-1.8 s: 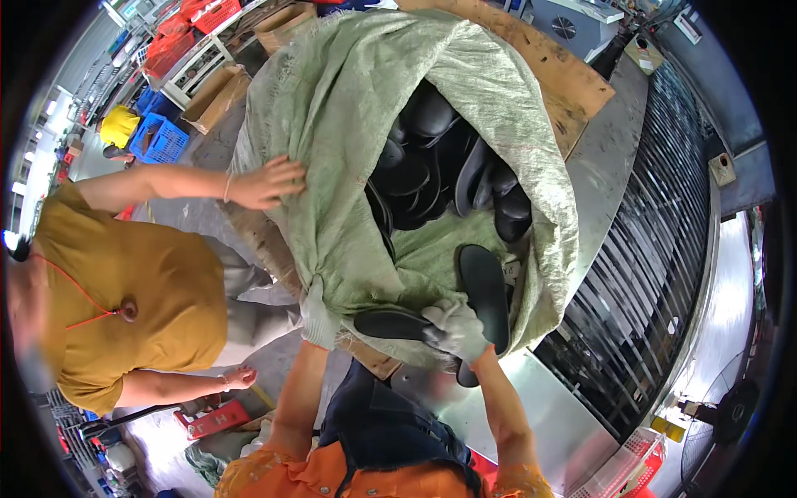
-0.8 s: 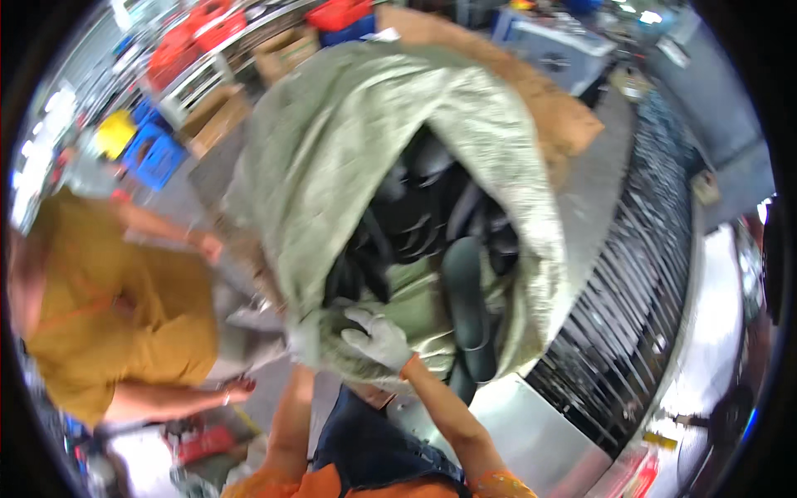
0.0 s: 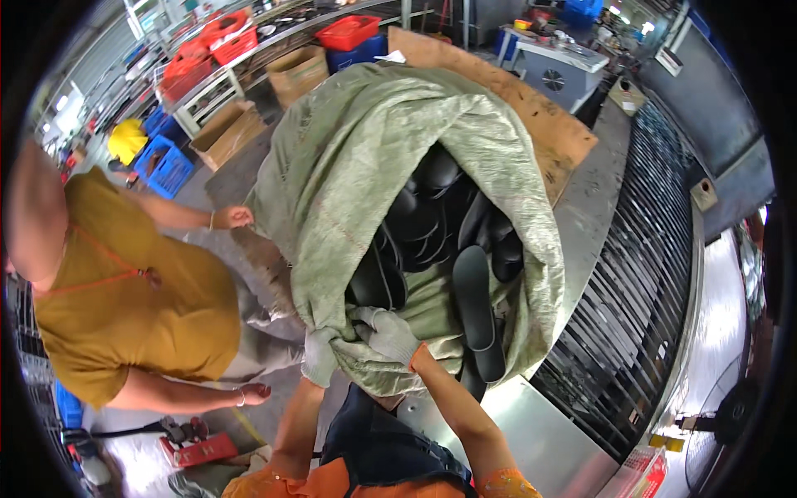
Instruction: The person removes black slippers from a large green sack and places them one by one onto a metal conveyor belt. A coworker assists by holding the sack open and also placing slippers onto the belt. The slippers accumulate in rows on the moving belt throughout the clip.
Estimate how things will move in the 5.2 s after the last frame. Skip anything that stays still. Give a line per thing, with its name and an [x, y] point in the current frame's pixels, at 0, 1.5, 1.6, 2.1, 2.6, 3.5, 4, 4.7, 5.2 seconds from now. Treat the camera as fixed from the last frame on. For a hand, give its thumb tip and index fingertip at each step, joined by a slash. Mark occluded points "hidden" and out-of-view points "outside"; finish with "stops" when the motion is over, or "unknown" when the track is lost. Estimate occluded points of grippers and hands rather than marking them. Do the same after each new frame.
large green woven sack: [408, 227] [410, 222] [414, 226] [407, 239] [414, 248] [413, 250] [425, 259] [433, 271] [432, 276]
left hand: [336, 331]/[343, 326] [306, 302]/[299, 294] [303, 288]/[293, 280] [300, 321]/[308, 315] [322, 310]/[311, 295] [277, 344]/[267, 333] [361, 377]/[355, 363] [417, 380]/[415, 367] [433, 375]/[435, 363]
right hand: [358, 328]/[352, 312] [376, 284]/[372, 280] [392, 298]/[388, 293] [439, 376]/[435, 370] [431, 376]/[427, 369] [461, 349]/[473, 326] [478, 359]/[484, 349] [484, 356]/[488, 339] [486, 371]/[494, 364]

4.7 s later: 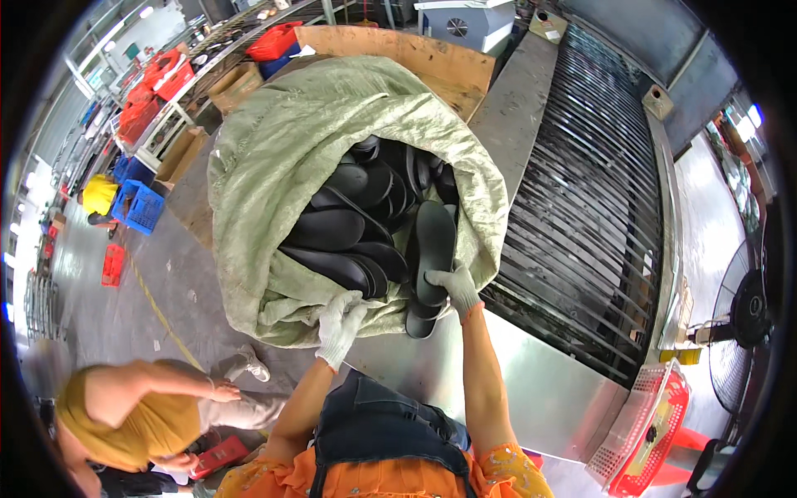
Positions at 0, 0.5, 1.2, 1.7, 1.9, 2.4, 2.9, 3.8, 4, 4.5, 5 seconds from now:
large green woven sack: [355, 202] [357, 209] [367, 195] [369, 196] [372, 196] [357, 204] stops
black slipper sole: hidden hidden hidden hidden hidden hidden hidden [443, 302] [444, 302] [449, 321] [455, 322]
left hand: [362, 309]/[359, 296] [381, 304]/[382, 293] [390, 322]/[391, 316] [389, 320]/[391, 313] [387, 323]/[389, 317] [394, 331]/[392, 328] [399, 321]/[401, 310] [420, 338]/[415, 324] [424, 333]/[416, 322] [424, 361]/[413, 331] [421, 361]/[408, 328]
right hand: [428, 275]/[433, 260] [433, 289]/[448, 287] [451, 372]/[454, 372] [441, 374]/[448, 373] [443, 374]/[449, 374] [446, 379]/[453, 377] [463, 334]/[465, 331] [439, 346]/[442, 323] [438, 335]/[442, 316] [437, 354]/[445, 332] [426, 344]/[473, 319]

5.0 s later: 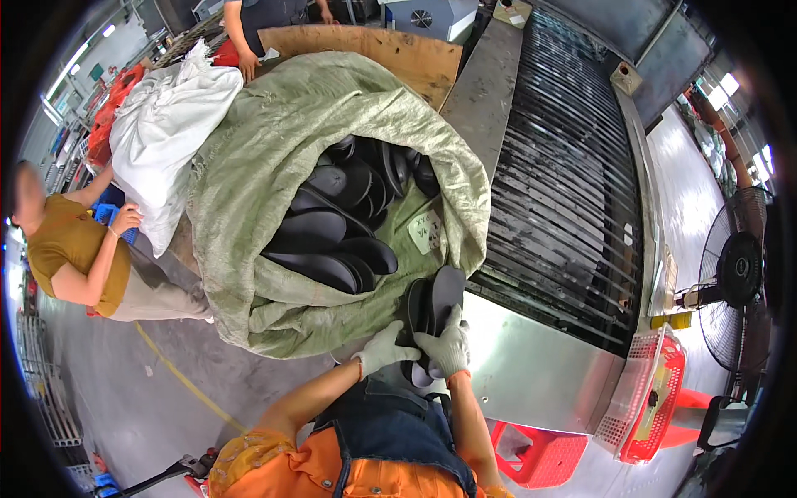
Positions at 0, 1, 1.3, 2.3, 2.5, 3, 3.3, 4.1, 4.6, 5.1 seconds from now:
black slipper sole: [446, 311] [469, 325] [473, 329] [494, 334] [562, 329] [616, 305] [617, 299] [617, 284] stops
black slipper sole: hidden hidden hidden [481, 334] [551, 329] [606, 305] [605, 301] [599, 274] stops
black slipper sole: hidden [336, 258] [393, 277] [446, 326] [468, 331] [483, 328] [477, 328] [522, 309] [576, 265] [581, 265]
black slipper sole: [420, 326] [415, 331] [415, 331] [442, 344] [461, 342] [477, 336] [474, 336] [517, 313] [574, 267] [575, 256]
black slipper sole: hidden [430, 327] [430, 327] [441, 349] [459, 347] [475, 341] [473, 340] [511, 324] [507, 314] [516, 277]
left hand: [417, 354]/[400, 322] [336, 251]/[330, 238] [386, 253]/[382, 244] [433, 342]/[431, 316] [449, 345]/[447, 321] [461, 345]/[457, 319] [456, 342]/[451, 321] [500, 330]/[481, 305] [485, 328]/[480, 304] [493, 288]/[489, 265]
right hand: [420, 336]/[464, 307] [454, 366]/[484, 336] [454, 364]/[488, 338] [464, 358]/[489, 329] [527, 350]/[551, 329] [592, 328]/[611, 313] [592, 317]/[607, 312] [480, 343]/[507, 321] [551, 294]/[570, 275] [548, 275]/[568, 267]

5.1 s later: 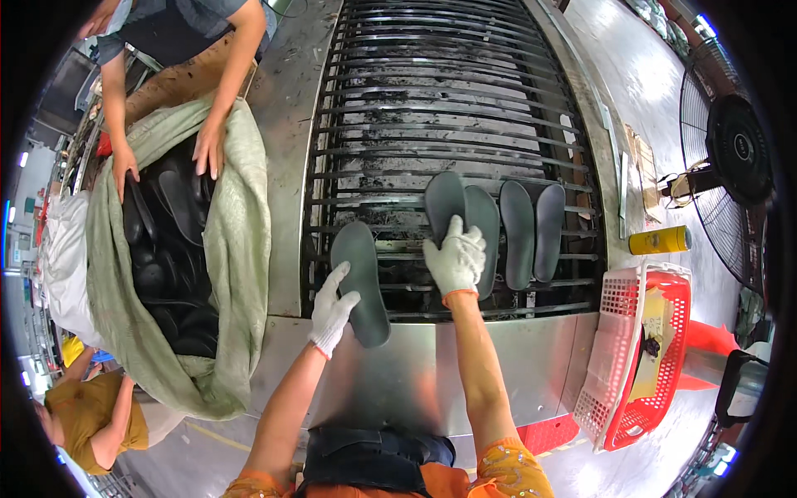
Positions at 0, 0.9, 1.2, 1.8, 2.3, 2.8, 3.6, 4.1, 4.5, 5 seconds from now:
black slipper sole: [446, 219] [404, 207] stops
black slipper sole: [361, 284] [347, 218] stops
black slipper sole: hidden hidden hidden hidden hidden [266, 290] [356, 395] [379, 373] [378, 343] [529, 271]
black slipper sole: hidden hidden hidden hidden hidden [238, 329] [331, 396] [355, 374] [360, 362] [526, 283]
black slipper sole: hidden hidden hidden hidden hidden [223, 347] [314, 392] [334, 386] [343, 377] [371, 375]
black slipper sole: hidden hidden hidden hidden hidden [296, 338] [334, 350] [334, 360] [338, 355] [351, 350]
left hand: [355, 294]/[347, 265] [329, 285]/[323, 263] [241, 334]/[234, 322] [248, 362]/[238, 350] [252, 362]/[245, 353] [256, 370]/[250, 360] [322, 377]/[314, 345] [340, 385]/[323, 356] [354, 385]/[333, 358] [362, 380]/[352, 353]
right hand: [434, 244]/[464, 220] [366, 325]/[369, 305] [308, 344]/[303, 333] [219, 334]/[217, 284] [218, 325]/[207, 287] [311, 340]/[301, 294] [387, 354]/[372, 320] [357, 396]/[399, 354] [357, 376]/[392, 331] [503, 297]/[533, 267]

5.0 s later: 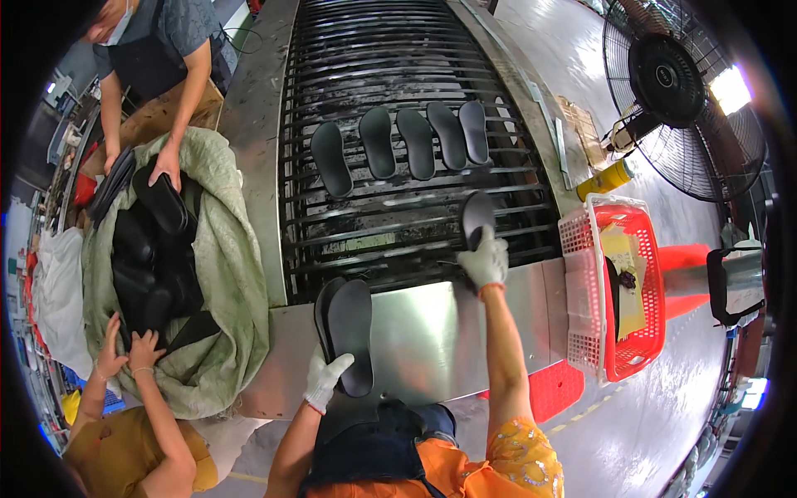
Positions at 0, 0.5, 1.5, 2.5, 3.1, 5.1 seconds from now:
black slipper sole: [479, 229] [451, 131] stops
black slipper sole: [474, 233] [454, 217] [415, 134] stops
black slipper sole: [351, 336] [366, 306] [405, 200] [383, 138] stops
black slipper sole: [333, 329] [345, 303] [403, 208] [370, 209] [352, 145] [352, 145]
black slipper sole: hidden hidden hidden [170, 315] [251, 258] [222, 210]
left hand: [348, 358]/[335, 337] [361, 331]/[351, 317] [337, 303]/[325, 286] [183, 300]/[172, 294] [260, 318]/[252, 308] [215, 388]/[233, 370]
right hand: [461, 258]/[483, 227] [438, 233]/[460, 218] [393, 228]/[415, 194] [365, 244]/[373, 219] [289, 256]/[273, 258] [226, 295]/[202, 309]

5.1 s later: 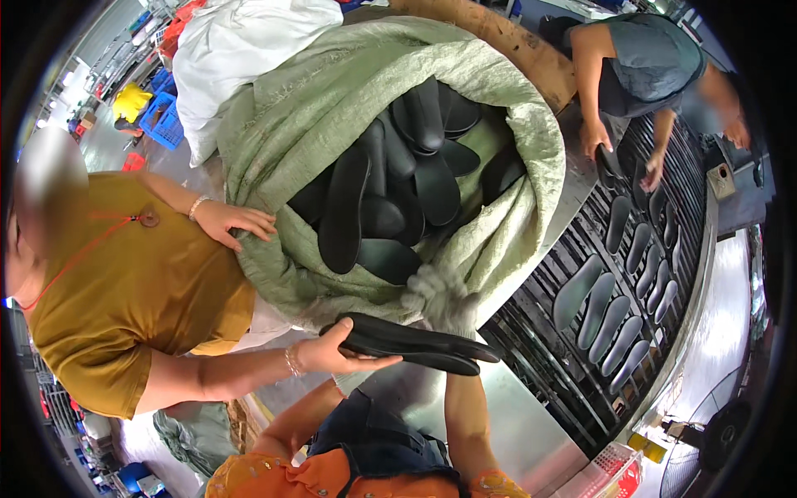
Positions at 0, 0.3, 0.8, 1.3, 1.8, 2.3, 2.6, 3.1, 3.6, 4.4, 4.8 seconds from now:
stack of black slipper soles: [411, 344] [411, 344] [459, 373] [420, 365] [390, 344] [386, 337] [421, 361] [453, 380] [481, 382] [535, 377] [553, 363]
black slipper sole: [436, 187] [436, 187] [436, 187] [436, 187] [429, 187] [461, 231] [479, 354] [582, 393] [600, 391] stops
black slipper sole: hidden hidden hidden hidden hidden [428, 260] [452, 367] [462, 401] [493, 403] [593, 378] [600, 374]
left hand: [349, 320]/[389, 329] [384, 337]/[424, 377] [437, 373]/[455, 372] [420, 379]/[423, 358] [395, 358]/[392, 339] [386, 346]/[390, 332] [420, 363]/[428, 352] [456, 392]/[453, 359] [488, 396]/[485, 368] [540, 380]/[539, 368] [555, 350]/[555, 347]
right hand: [484, 297]/[440, 269] [494, 337]/[465, 323] [502, 383]/[488, 381] [449, 246]/[461, 226] [420, 216]/[441, 205] [468, 286]/[481, 263] [464, 403]/[480, 387] [571, 415]/[571, 411] [567, 409]/[582, 405] [593, 394]/[603, 387] [560, 377]/[571, 364]

